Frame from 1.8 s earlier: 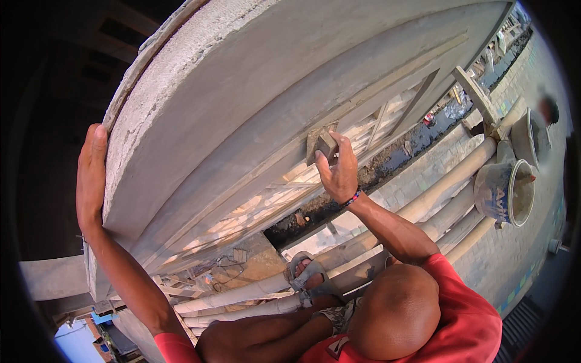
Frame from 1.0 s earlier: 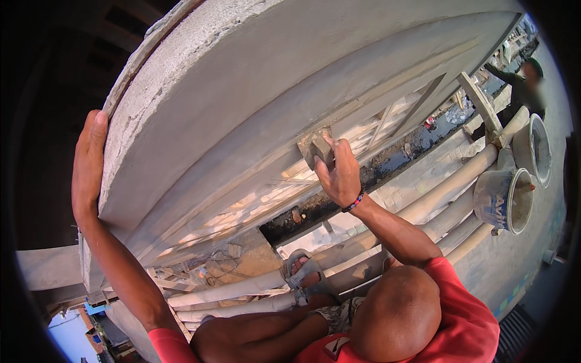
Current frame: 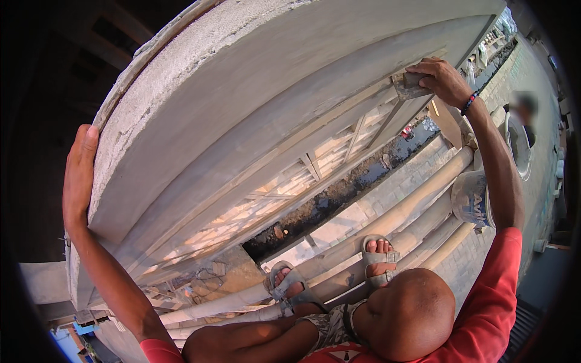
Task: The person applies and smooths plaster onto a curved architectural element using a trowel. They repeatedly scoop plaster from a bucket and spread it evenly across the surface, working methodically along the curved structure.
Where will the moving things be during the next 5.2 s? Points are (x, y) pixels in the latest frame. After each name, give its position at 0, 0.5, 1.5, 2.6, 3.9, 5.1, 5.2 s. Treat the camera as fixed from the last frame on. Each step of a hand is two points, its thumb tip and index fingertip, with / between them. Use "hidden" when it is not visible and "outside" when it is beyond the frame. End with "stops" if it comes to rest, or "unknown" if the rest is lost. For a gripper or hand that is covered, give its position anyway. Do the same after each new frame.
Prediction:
small rectangular wooden plastering trowel: (411, 83) (351, 115) (433, 71) (372, 145) (384, 135) (336, 128) (333, 137)
left hand: (91, 126)/(95, 144) (86, 128)/(92, 145) (80, 135)/(89, 143) (81, 133)/(91, 144) stops
right hand: (417, 83)/(402, 70) (367, 108)/(351, 98) (438, 76)/(431, 59) (382, 148)/(364, 133) (388, 140)/(393, 120) (355, 132)/(354, 118) (358, 132)/(355, 114)

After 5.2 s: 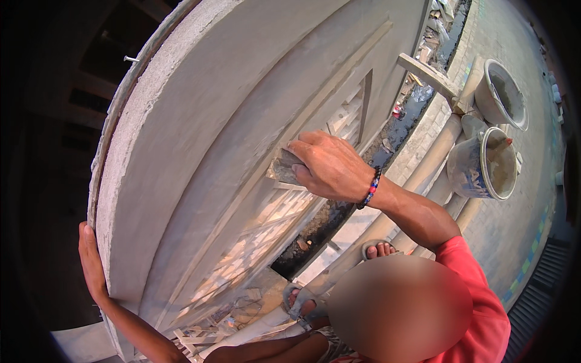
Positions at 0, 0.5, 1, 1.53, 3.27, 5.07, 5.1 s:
small rectangular wooden plastering trowel: (286, 168) (286, 162) (336, 123) (309, 189) (494, 169) (356, 111) (363, 105)
right hand: (310, 155)/(303, 137) (311, 161)/(306, 141) (338, 120)/(344, 106) (317, 184)/(300, 171) (497, 172)/(495, 167) (356, 117)/(357, 93) (360, 110)/(362, 86)

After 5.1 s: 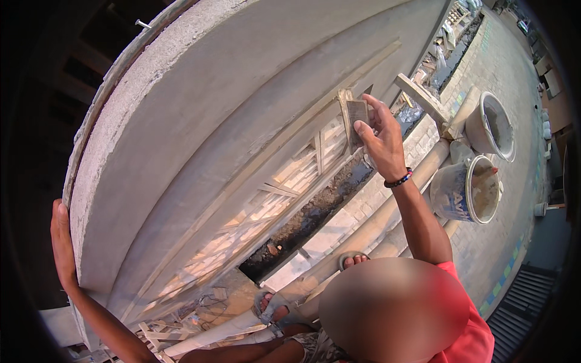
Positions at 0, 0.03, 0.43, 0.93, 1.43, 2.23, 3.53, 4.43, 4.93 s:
small rectangular wooden plastering trowel: (353, 120) (361, 115) (329, 139) (334, 131) (329, 133) (303, 135) (239, 197) (405, 53) (347, 92)
right hand: (354, 125)/(357, 103) (358, 119)/(363, 96) (337, 137)/(340, 120) (341, 127)/(345, 112) (335, 128)/(337, 118) (301, 149)/(308, 132) (257, 184)/(236, 179) (410, 55)/(399, 42) (347, 104)/(351, 86)

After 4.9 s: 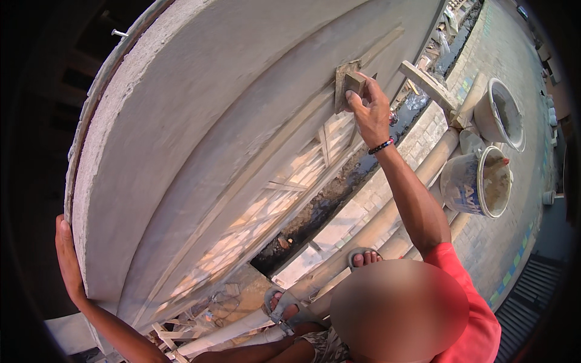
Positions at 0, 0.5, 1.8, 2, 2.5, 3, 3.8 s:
small rectangular wooden plastering trowel: (350, 86) (348, 88) (297, 148) (277, 203) (293, 168) (267, 170) (272, 172)
left hand: (59, 220)/(70, 224) (61, 220)/(71, 221) (63, 218)/(69, 211) (61, 217)/(66, 211) (63, 215)/(62, 213) (62, 214)/(64, 217) (63, 213)/(68, 214)
right hand: (351, 99)/(354, 79) (352, 103)/(353, 81) (299, 167)/(302, 143) (284, 203)/(283, 180) (314, 167)/(294, 149) (286, 159)/(261, 155) (297, 159)/(271, 152)

